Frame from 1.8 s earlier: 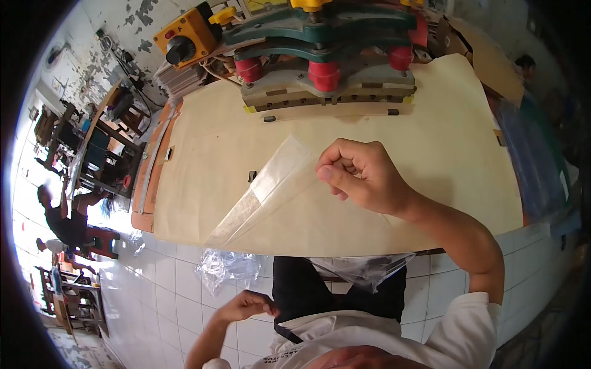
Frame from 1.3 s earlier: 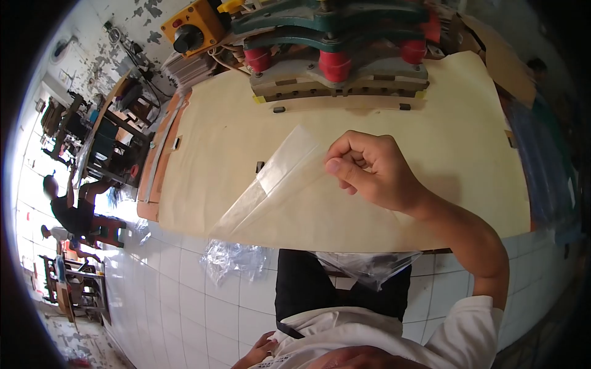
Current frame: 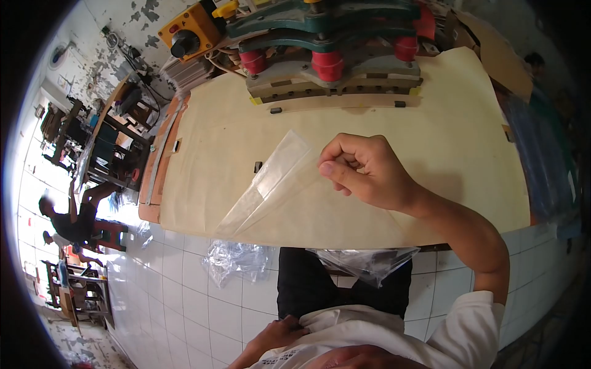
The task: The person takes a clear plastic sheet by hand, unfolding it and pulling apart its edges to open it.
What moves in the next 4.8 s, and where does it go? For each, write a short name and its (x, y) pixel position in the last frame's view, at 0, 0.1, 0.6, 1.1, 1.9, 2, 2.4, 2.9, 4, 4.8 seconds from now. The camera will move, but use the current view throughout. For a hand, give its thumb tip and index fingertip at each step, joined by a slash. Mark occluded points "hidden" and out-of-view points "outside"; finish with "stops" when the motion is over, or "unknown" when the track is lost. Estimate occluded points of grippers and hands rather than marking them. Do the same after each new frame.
clear plastic sheet: (312, 212) (313, 213) (311, 214) (303, 208) (295, 201) (295, 202) (293, 201) (293, 204) (289, 233) (251, 282)
left hand: (305, 331)/(297, 326) (306, 335)/(301, 331) (330, 325)/(337, 320) (374, 331)/(379, 323) (386, 354)/(403, 351) (387, 354)/(403, 351) (389, 354)/(405, 352) (391, 354)/(406, 353) (254, 211)/(227, 166) (135, 209)/(152, 204)
right hand: (325, 169)/(328, 173) (325, 170)/(327, 172) (324, 170)/(326, 171) (324, 166)/(328, 169) (324, 165)/(328, 167) (323, 165)/(327, 168) (323, 166)/(329, 169) (324, 167)/(328, 170) (305, 182)/(306, 181) (365, 276)/(360, 264)

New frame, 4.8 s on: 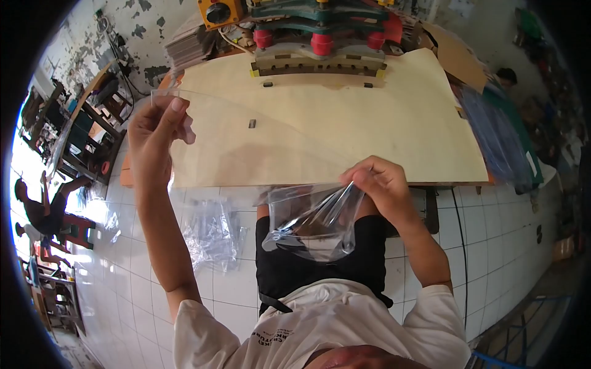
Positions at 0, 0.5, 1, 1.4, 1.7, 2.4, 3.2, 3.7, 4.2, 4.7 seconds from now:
clear plastic sheet: (263, 175) (305, 177) (316, 180) (320, 176) (318, 170) (322, 153) (321, 152) (322, 149) (330, 142) (331, 137)
left hand: (177, 97)/(185, 106) (214, 119)/(219, 130) (220, 118)/(230, 133) (233, 121)/(248, 129) (235, 119)/(248, 127) (229, 113)/(239, 123) (225, 114)/(237, 121) (229, 110)/(241, 119) (238, 106)/(250, 114) (246, 121)/(249, 132)
right hand: (354, 178)/(348, 177) (409, 108)/(400, 117) (418, 110)/(412, 123) (418, 106)/(413, 120) (413, 106)/(408, 119) (405, 113)/(408, 119) (415, 109)/(405, 115) (418, 104)/(408, 111) (425, 97)/(414, 101) (438, 97)/(426, 100)

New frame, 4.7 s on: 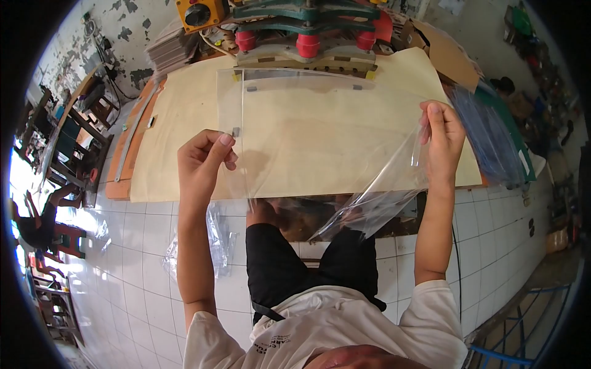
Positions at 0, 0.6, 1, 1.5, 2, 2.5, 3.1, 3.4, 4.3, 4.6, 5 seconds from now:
clear plastic sheet: (319, 149) (317, 149) (315, 150) (319, 151) (334, 160) (355, 148) (379, 172) (384, 175) (359, 184) (349, 180) (335, 176)
left hand: (226, 134)/(230, 146) (223, 136)/(227, 146) (223, 137)/(228, 147) (233, 146)/(235, 152) (267, 146)/(264, 151) (224, 158)/(200, 130) (285, 235)/(293, 223) (307, 234)/(296, 204) (301, 203)/(290, 181) (266, 199)/(246, 175) (226, 182)/(207, 165)
right hand: (434, 103)/(421, 106) (434, 104)/(422, 106) (435, 102)/(422, 105) (430, 103)/(419, 108) (388, 121)/(406, 82) (419, 58)/(406, 63) (448, 74)/(436, 72) (464, 91)/(449, 94) (472, 122)/(461, 123) (438, 105)/(422, 110) (414, 96)/(399, 99)

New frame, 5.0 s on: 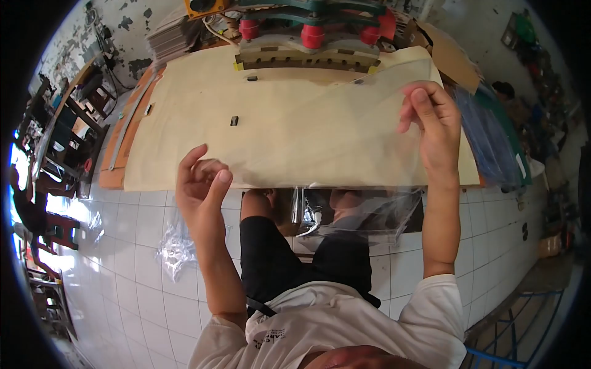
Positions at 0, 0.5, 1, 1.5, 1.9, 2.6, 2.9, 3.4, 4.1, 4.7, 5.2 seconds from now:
clear plastic sheet: (337, 166) (358, 191) (347, 202) (347, 199) (344, 200) (356, 203) (376, 204) (356, 208) (356, 193) (366, 194) (384, 209)
left hand: (223, 170)/(204, 151) (314, 144)/(312, 135) (316, 212)/(306, 182) unknown
right hand: (420, 90)/(405, 92) (450, 114)/(483, 75) (418, 166)/(424, 157) (431, 158)/(435, 152) (434, 157)/(439, 154) (460, 152)/(463, 148) (509, 142)/(510, 134) (521, 99)/(518, 94) (520, 91)/(517, 87) (530, 103)/(528, 92) (529, 109)/(526, 91)

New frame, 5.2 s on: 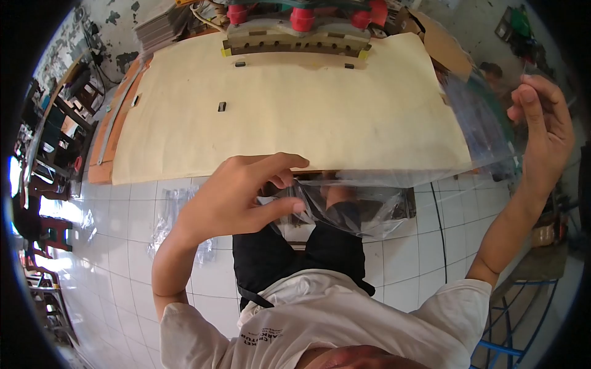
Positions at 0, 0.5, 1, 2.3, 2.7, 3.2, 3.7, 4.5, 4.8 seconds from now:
clear plastic sheet: (379, 189) (359, 197) (292, 206) (297, 175) (295, 176) (281, 182) (273, 180) (273, 204) (260, 193)
left hand: (299, 212)/(301, 169) (257, 206)/(268, 191) (174, 277)/(177, 202) (265, 147)/(254, 139) (260, 163)/(254, 161) (251, 165)/(246, 164) (272, 153)/(272, 143) (271, 136)/(280, 129) (277, 151)/(300, 144)
right hand: (525, 91)/(522, 74) (521, 123)/(519, 109) (431, 106)/(431, 98) (328, 124)/(317, 126) (328, 116)/(324, 108) (316, 131)/(305, 127) (302, 131)/(298, 128) (340, 212)/(337, 205) (341, 130)/(342, 130)

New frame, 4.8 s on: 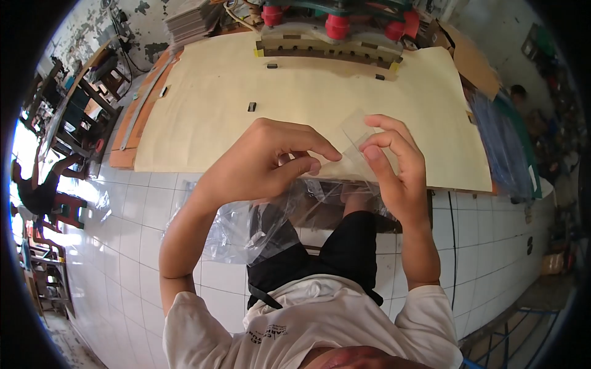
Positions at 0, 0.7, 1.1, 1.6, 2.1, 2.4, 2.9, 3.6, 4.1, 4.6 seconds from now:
clear plastic sheet: (286, 198) (323, 213) (336, 230) (332, 241) (346, 247) (359, 243) (326, 250) (328, 216) (328, 219) (326, 221)
left hand: (307, 159)/(330, 154) (274, 188)/(296, 183) (284, 212)/(311, 176) (277, 227)/(310, 213) (293, 249)/(300, 222) (283, 252)/(291, 242) (276, 189)/(290, 161) (321, 149)/(335, 141) (342, 159)/(350, 147) (344, 157)/(351, 149)
right hand: (371, 144)/(372, 143) (452, 150)/(441, 148) (472, 152)/(459, 148) (489, 193)/(482, 179) (498, 177)/(487, 169) (462, 168)/(454, 165) (358, 196)/(355, 188) (355, 162)/(361, 144) (358, 165)/(360, 149) (355, 159)/(355, 147)

